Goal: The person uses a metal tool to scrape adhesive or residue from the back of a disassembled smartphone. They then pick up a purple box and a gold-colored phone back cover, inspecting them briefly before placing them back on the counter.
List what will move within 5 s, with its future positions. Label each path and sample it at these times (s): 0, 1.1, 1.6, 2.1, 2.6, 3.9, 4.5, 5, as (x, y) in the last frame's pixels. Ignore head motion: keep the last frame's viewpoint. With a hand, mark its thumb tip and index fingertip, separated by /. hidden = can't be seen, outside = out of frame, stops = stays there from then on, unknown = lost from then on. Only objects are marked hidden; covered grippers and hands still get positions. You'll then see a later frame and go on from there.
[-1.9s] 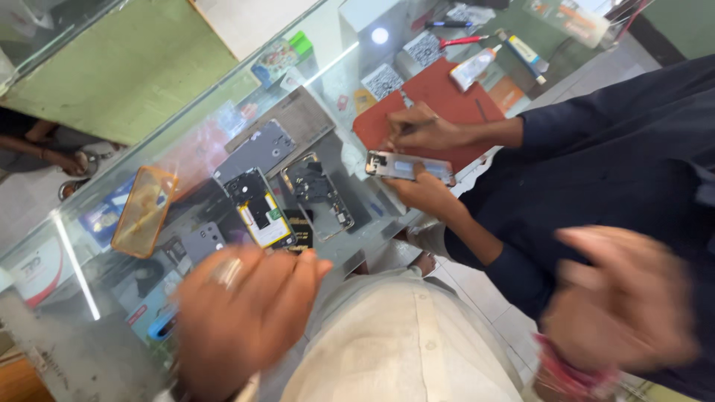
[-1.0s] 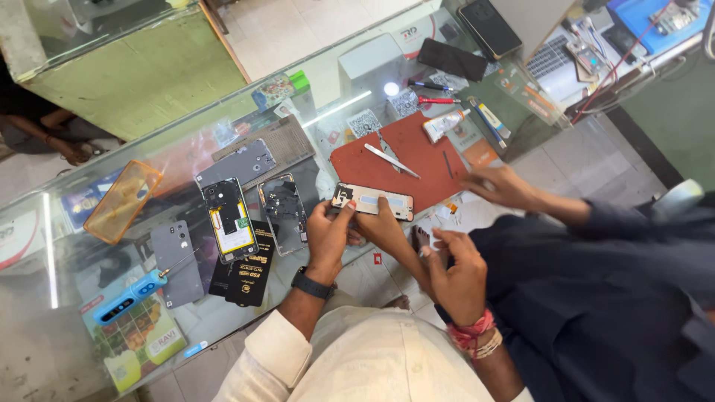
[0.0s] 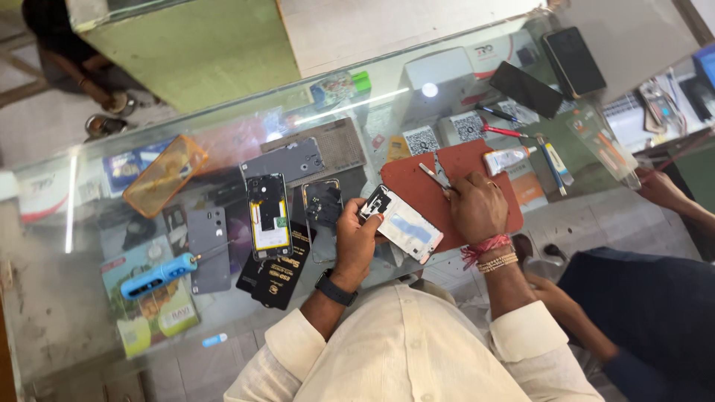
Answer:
silver phone frame with blue strip: (401, 223) (422, 224) (417, 220) (427, 228) stops
metal tweezers: (437, 180) (450, 177) (485, 193) (471, 195) (435, 199) (438, 203) (460, 200) (431, 220)
left hand: (380, 215)/(376, 204) (407, 206)/(403, 192) (407, 204)/(397, 189) (416, 214)/(412, 201) stops
right hand: (447, 191)/(451, 186) (430, 192)/(430, 189) (466, 179)/(481, 197) (456, 197)/(451, 192) (417, 200)/(416, 192) (420, 198)/(422, 193) (439, 194)/(443, 189) (417, 206)/(420, 203)

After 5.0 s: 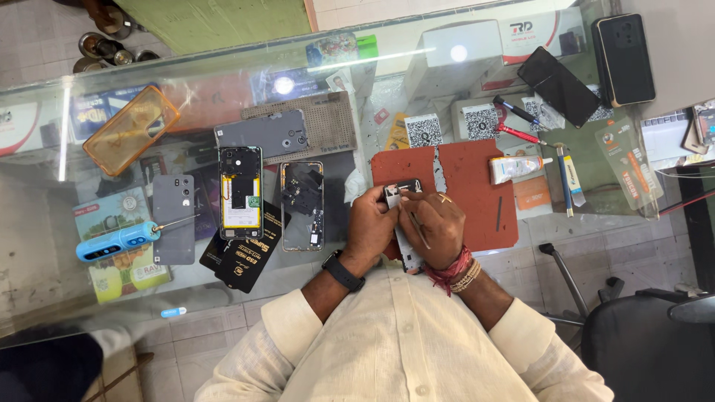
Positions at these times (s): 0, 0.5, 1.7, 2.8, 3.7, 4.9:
metal tweezers: (416, 223) (435, 215) (431, 224) (434, 220) (441, 243) (455, 189)
right hand: (403, 205)/(407, 203) (422, 198)/(425, 199) (416, 203)/(421, 204) (419, 203)/(424, 204) (429, 224)/(435, 225) (432, 184)/(430, 178)

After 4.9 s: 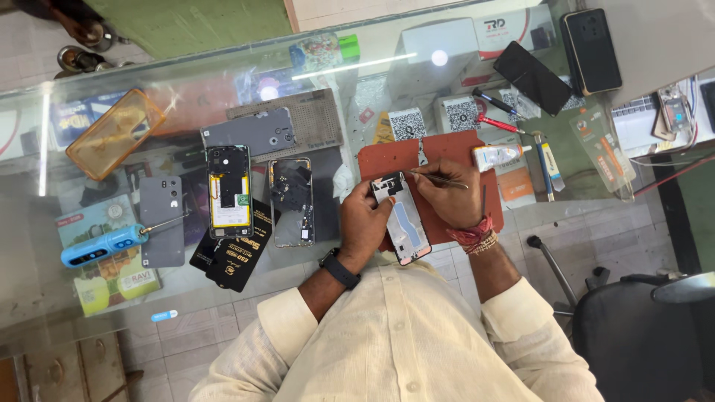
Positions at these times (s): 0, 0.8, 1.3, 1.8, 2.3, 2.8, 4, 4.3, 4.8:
metal tweezers: (439, 179) (452, 205) (455, 194) (453, 208) (452, 208) (450, 202) (429, 200) (428, 200) (431, 182)
right hand: (417, 175)/(415, 170) (433, 203)/(433, 202) (431, 190)/(434, 188) (431, 205)/(430, 199) (431, 204)/(431, 199) (428, 197)/(429, 192) (407, 186)/(411, 184) (405, 188)/(408, 184) (406, 178)/(408, 174)

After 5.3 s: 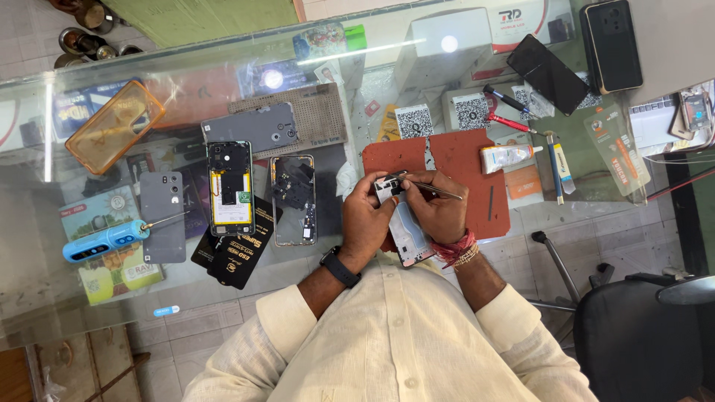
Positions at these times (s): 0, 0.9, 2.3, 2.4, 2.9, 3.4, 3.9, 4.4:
silver phone frame with blue strip: (404, 219) (404, 218) (405, 218) (405, 218) (398, 206) (404, 215) stops
metal tweezers: (432, 189) (441, 190) (450, 245) (455, 257) (487, 260) (482, 213) (417, 212) (409, 196)
left hand: (394, 200)/(387, 175) (395, 198)/(388, 174) (394, 200)/(384, 176) (394, 198)/(385, 176) (382, 195)/(360, 174) (389, 207)/(385, 200) (389, 202)/(389, 194) (390, 202)/(391, 194)
right hand: (406, 184)/(408, 178) (414, 181)/(416, 177) (432, 230)/(437, 229) (439, 240)/(442, 238) (470, 238)/(471, 227) (468, 194)/(469, 179) (399, 209)/(400, 199) (392, 190)/(392, 184)

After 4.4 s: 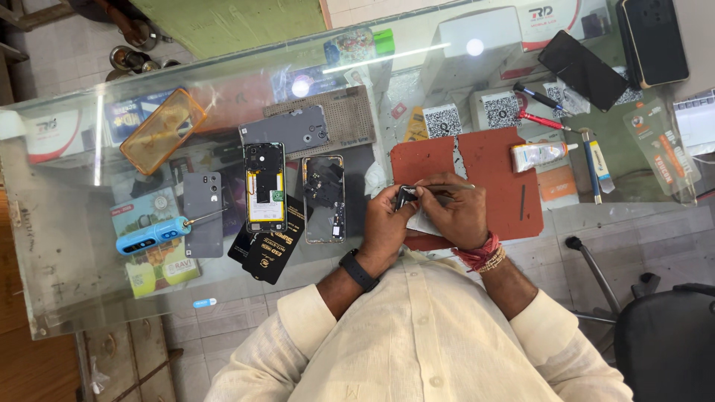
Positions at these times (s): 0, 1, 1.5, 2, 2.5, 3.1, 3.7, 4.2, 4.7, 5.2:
silver phone frame with blue strip: (429, 214) (438, 215) (437, 217) (450, 234) (430, 217) stops
metal tweezers: (438, 195) (481, 193) (530, 211) (524, 216) (463, 203) (464, 203) (462, 216) (469, 196) (471, 209) (496, 208)
left hand: (418, 202)/(419, 194) (418, 205)/(419, 193) (417, 207)/(418, 192) (433, 233)/(440, 216) (422, 219)/(423, 201) (421, 217)/(424, 202) (424, 217)/(427, 201) (423, 218)/(428, 201) (424, 218)/(427, 202) (421, 218)/(420, 203)
right hand: (420, 189)/(420, 184) (454, 192)/(455, 190) (501, 205)/(500, 204) (499, 210)/(497, 207) (444, 202)/(447, 194) (443, 201)/(446, 194) (441, 205)/(443, 202) (448, 187)/(451, 182) (453, 191)/(460, 190) (474, 192)/(480, 190)

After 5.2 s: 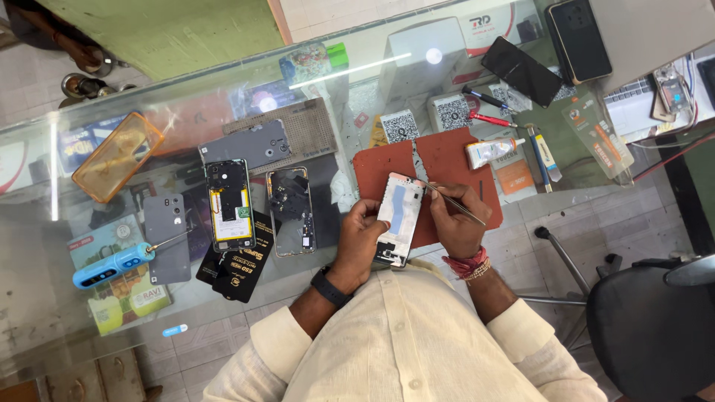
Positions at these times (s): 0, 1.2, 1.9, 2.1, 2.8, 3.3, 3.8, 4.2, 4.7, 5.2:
silver phone frame with blue strip: (398, 220) (398, 226) (398, 225) (398, 224) (401, 224) (401, 221) (400, 221) (389, 215) (386, 208) (389, 209)
metal tweezers: (457, 205) (420, 197) (420, 201) (421, 198) (423, 197) (437, 192) (450, 225) (441, 229) (459, 225) (500, 205)
left hand: (389, 222)/(387, 207) (391, 213)/(390, 189) (392, 212)/(392, 195) (392, 213)/(392, 194) (393, 212)/(393, 192) (393, 210)/(395, 198) (388, 212)/(390, 198) (375, 199)/(381, 195) (370, 200)/(369, 190) (366, 193)/(371, 191)
right hand: (435, 192)/(440, 189) (398, 192)/(400, 187) (397, 194)/(399, 191) (399, 192)/(401, 188) (398, 190)/(401, 187) (410, 183)/(413, 181) (446, 212)/(443, 206) (440, 230)/(444, 221) (457, 211)/(457, 197) (489, 188)/(493, 188)

